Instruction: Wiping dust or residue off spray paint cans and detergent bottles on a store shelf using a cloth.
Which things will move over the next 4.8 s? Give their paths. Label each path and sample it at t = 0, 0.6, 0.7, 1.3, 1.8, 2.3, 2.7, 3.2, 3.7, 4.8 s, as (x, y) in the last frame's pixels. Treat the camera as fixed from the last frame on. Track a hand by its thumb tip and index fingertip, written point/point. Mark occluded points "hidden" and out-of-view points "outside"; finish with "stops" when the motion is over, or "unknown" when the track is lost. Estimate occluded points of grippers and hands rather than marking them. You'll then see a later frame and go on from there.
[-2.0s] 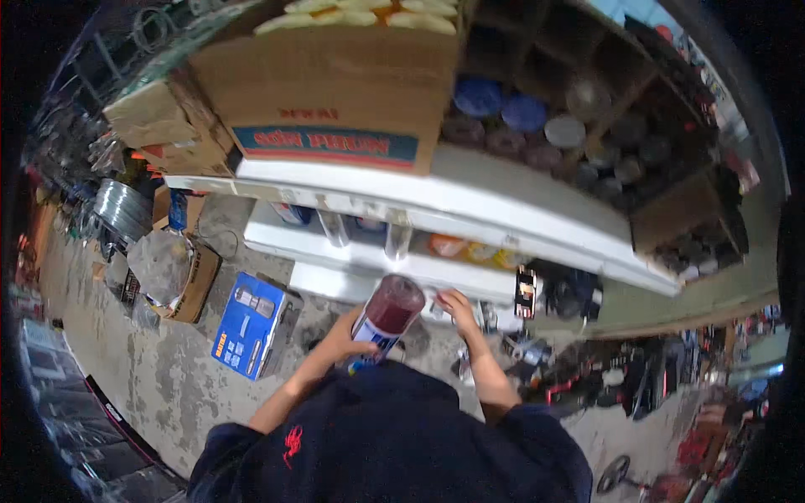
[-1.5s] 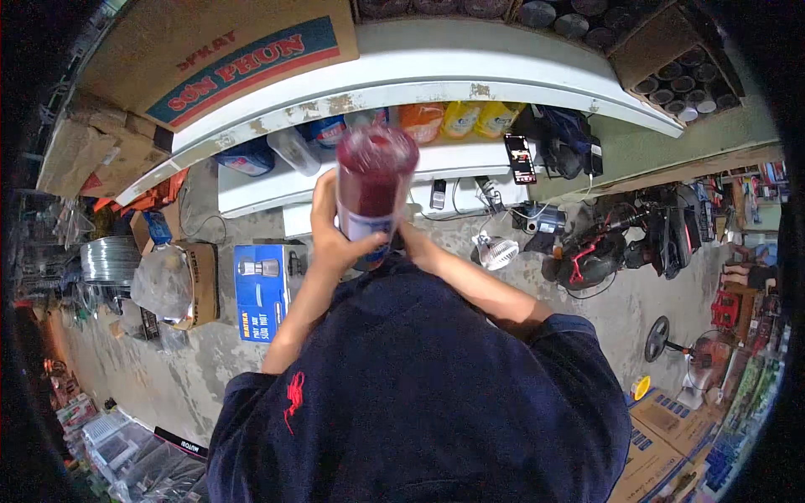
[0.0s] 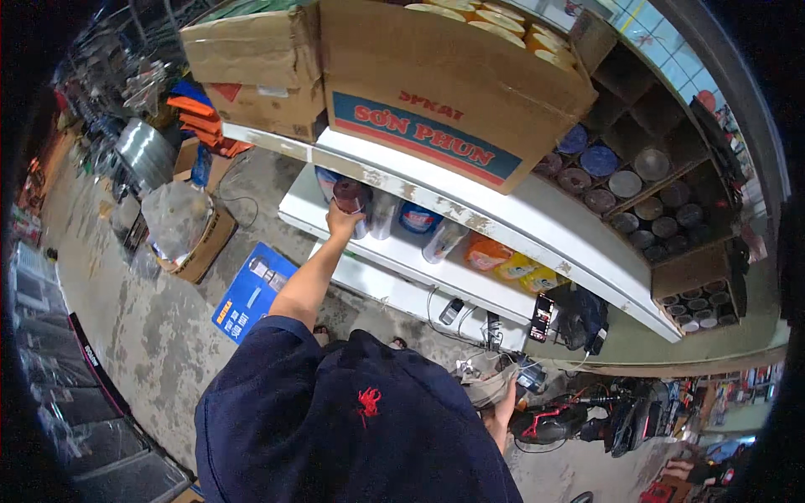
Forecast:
spray paint can with maroon cap: (351, 205) (335, 211) (359, 210) stops
spray paint can with clear cap: (652, 163) (652, 163) (652, 163) (652, 163) (652, 163) (652, 163) hidden hidden hidden (659, 206)
grey-beige cloth: (488, 389) (461, 352) (456, 343) (355, 313) (344, 317) (478, 302) (513, 383) (504, 411) (504, 401) (513, 393)
left hand: (363, 216)/(344, 199) (356, 221)/(335, 209) (376, 254)/(365, 237) (361, 324)/(350, 317) (347, 329)/(339, 327) (486, 339)/(481, 325) (636, 200)/(648, 183) (646, 184)/(673, 167) (644, 174)/(673, 175) (644, 193)/(678, 195)
right hand: (517, 379)/(499, 370) (492, 345)/(477, 336) (487, 331)/(476, 324) (523, 308)/(533, 307) (526, 299)/(530, 303) (461, 343)/(466, 323) (508, 395)/(518, 386) (498, 417)/(505, 412) (494, 408)/(500, 405) (501, 404)/(508, 396)

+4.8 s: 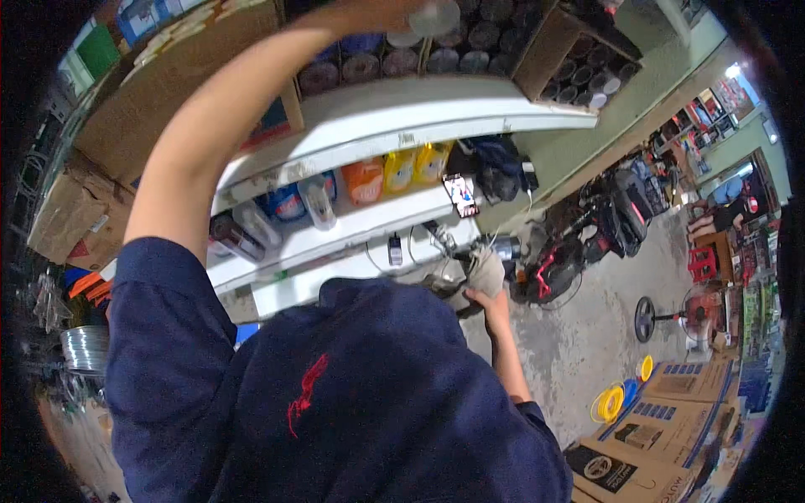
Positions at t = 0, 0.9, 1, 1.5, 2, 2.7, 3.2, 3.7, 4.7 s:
spray paint can with clear cap: (433, 18) (422, 276) (374, 307) (287, 328) hidden hidden hidden (275, 325) (265, 309)
grey-beige cloth: (473, 275) (534, 251) (501, 268) (306, 314) (237, 324) (227, 313) (246, 324) (267, 316) (258, 374)
left hand: (416, 22)/outside (412, 311)/(405, 227) (364, 342)/(332, 261) (282, 360)/(266, 309) (289, 355)/(282, 312) (256, 314)/(247, 286) (272, 337)/(267, 300) (274, 341)/(256, 306) (248, 358)/(205, 274)
right hand: (470, 294)/(473, 281) (516, 291)/(519, 255) (501, 304)/(503, 264) (301, 350)/(320, 304) (249, 354)/(263, 321) (250, 330)/(229, 309) (244, 340)/(248, 292) (255, 318)/(269, 288) (265, 354)/(291, 264)

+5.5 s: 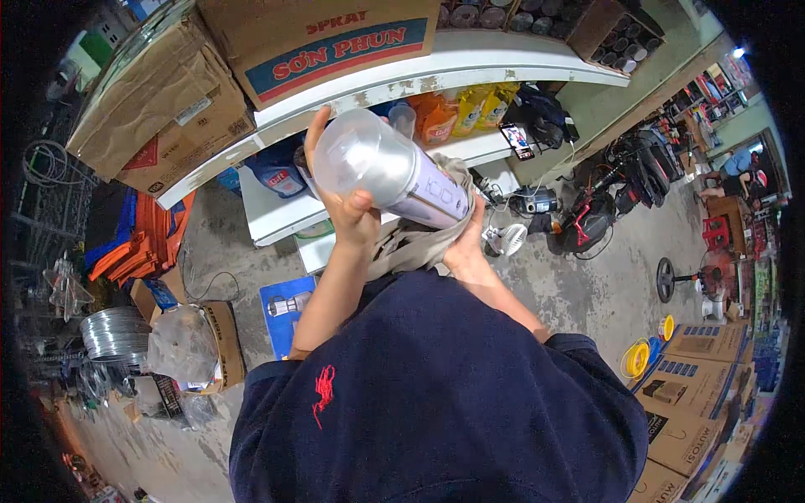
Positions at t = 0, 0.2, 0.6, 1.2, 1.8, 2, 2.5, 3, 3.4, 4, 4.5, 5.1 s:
spray paint can with clear cap: (396, 174) (388, 170) (338, 208) (407, 176) (501, 164) (444, 147) (382, 142) (381, 140) (390, 144) stops
grey-beige cloth: (421, 239) (417, 236) (415, 248) (413, 262) (479, 143) (507, 171) (531, 177) (511, 181) (476, 181) (419, 237) (421, 246) hidden
left hand: (369, 181)/(329, 109) (335, 143)/(294, 128) (361, 270)/(353, 167) (426, 191)/(371, 160) (500, 200)/(463, 155) (455, 160)/(409, 143) (390, 155)/(359, 138) (385, 147)/(351, 135) (489, 205)/(475, 192) (413, 240)/(417, 250) (411, 255)/(413, 261) (319, 119)/(316, 123)
right hand: (479, 188)/(435, 173) (483, 187)/(445, 172) (419, 205)/(389, 204) (441, 198)/(422, 199) (508, 143)/(487, 146) (542, 141)/(522, 140) (548, 155)/(537, 156) (520, 167)/(510, 168) (473, 162)/(463, 160) (502, 155)/(506, 154) (521, 164)/(515, 173) (712, 194)/(709, 175)

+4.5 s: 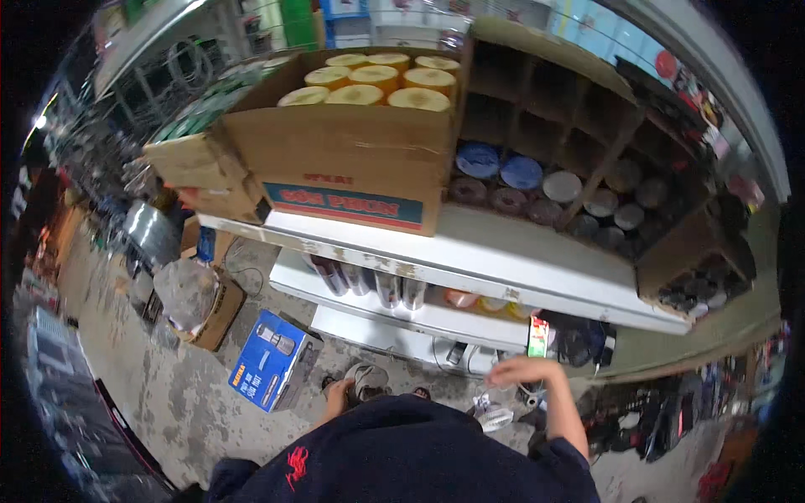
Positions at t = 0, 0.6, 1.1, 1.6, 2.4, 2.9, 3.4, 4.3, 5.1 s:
grey-beige cloth: (367, 381) hidden hidden (421, 360) (396, 377) (385, 375) (415, 376) (369, 371) (429, 344)
left hand: (352, 382)/(354, 387) (351, 229)/(353, 228) (371, 360)/(366, 361) (408, 380)/(406, 368) (392, 400)/(394, 396) (379, 378)/(378, 379) (396, 385)/(394, 385) (372, 392)/(369, 381) (443, 380)/(446, 358)
right hand: (493, 380)/(490, 381) outside unknown

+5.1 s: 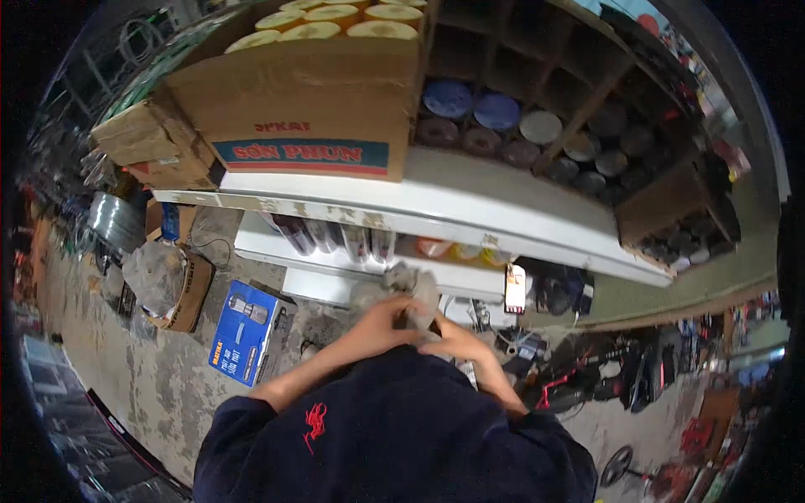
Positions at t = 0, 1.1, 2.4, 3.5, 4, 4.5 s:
spray paint can with blue cap: hidden hidden (456, 107) (442, 346) (385, 341) (325, 288)
grey-beige cloth: (400, 296) (475, 350) (477, 339) (463, 326) (414, 305) (381, 329)
left hand: (420, 334)/(420, 310) (470, 97)/(482, 72) (448, 129)/(454, 105) (405, 395)/(349, 318) (376, 380)/(387, 317) (335, 330)/(346, 275)
right hand: (420, 340)/(418, 312) (482, 370)/(483, 358) (481, 356)/(482, 347) (485, 337)/(477, 319) (422, 328)/(411, 313) (381, 319)/(377, 310)

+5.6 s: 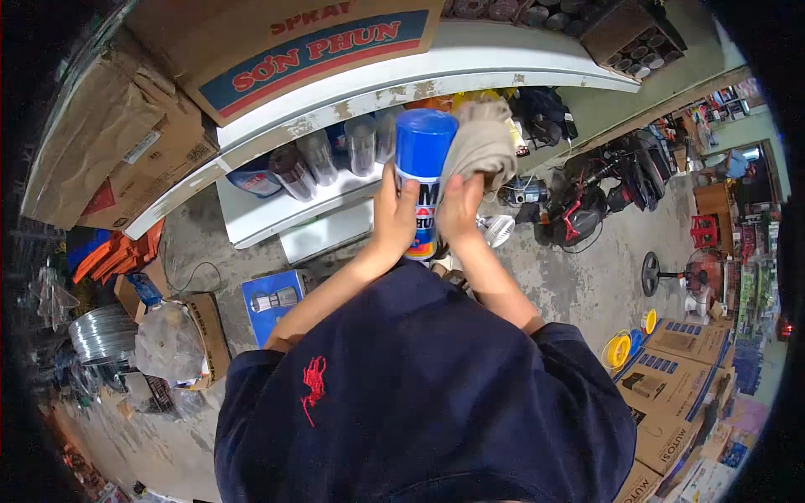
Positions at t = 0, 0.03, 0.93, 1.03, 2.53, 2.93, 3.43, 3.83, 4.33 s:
spray paint can with blue cap: (423, 182) (426, 182) (421, 182) (403, 189) (412, 211) (415, 194) (419, 192) (435, 193) (438, 218)
grey-beige cloth: (479, 145) (485, 140) (495, 108) (471, 112) (433, 162) (429, 244) (440, 236) (413, 239) (378, 243)
left hand: (409, 173)/(401, 151) (413, 173)/(404, 150) (419, 140)/(427, 150) (406, 145)/(419, 164) (415, 251)/(396, 197) (424, 227)/(402, 166) (431, 231)/(406, 166) (434, 226)/(404, 171) (411, 179)/(418, 174)
right hand: (449, 186)/(449, 151) (458, 174)/(455, 146) (461, 121)/(463, 113) (449, 117)/(454, 113) (434, 174)/(406, 170) (406, 180)/(383, 180) (436, 185)/(445, 174) (422, 231)/(432, 173) (439, 245)/(431, 186)

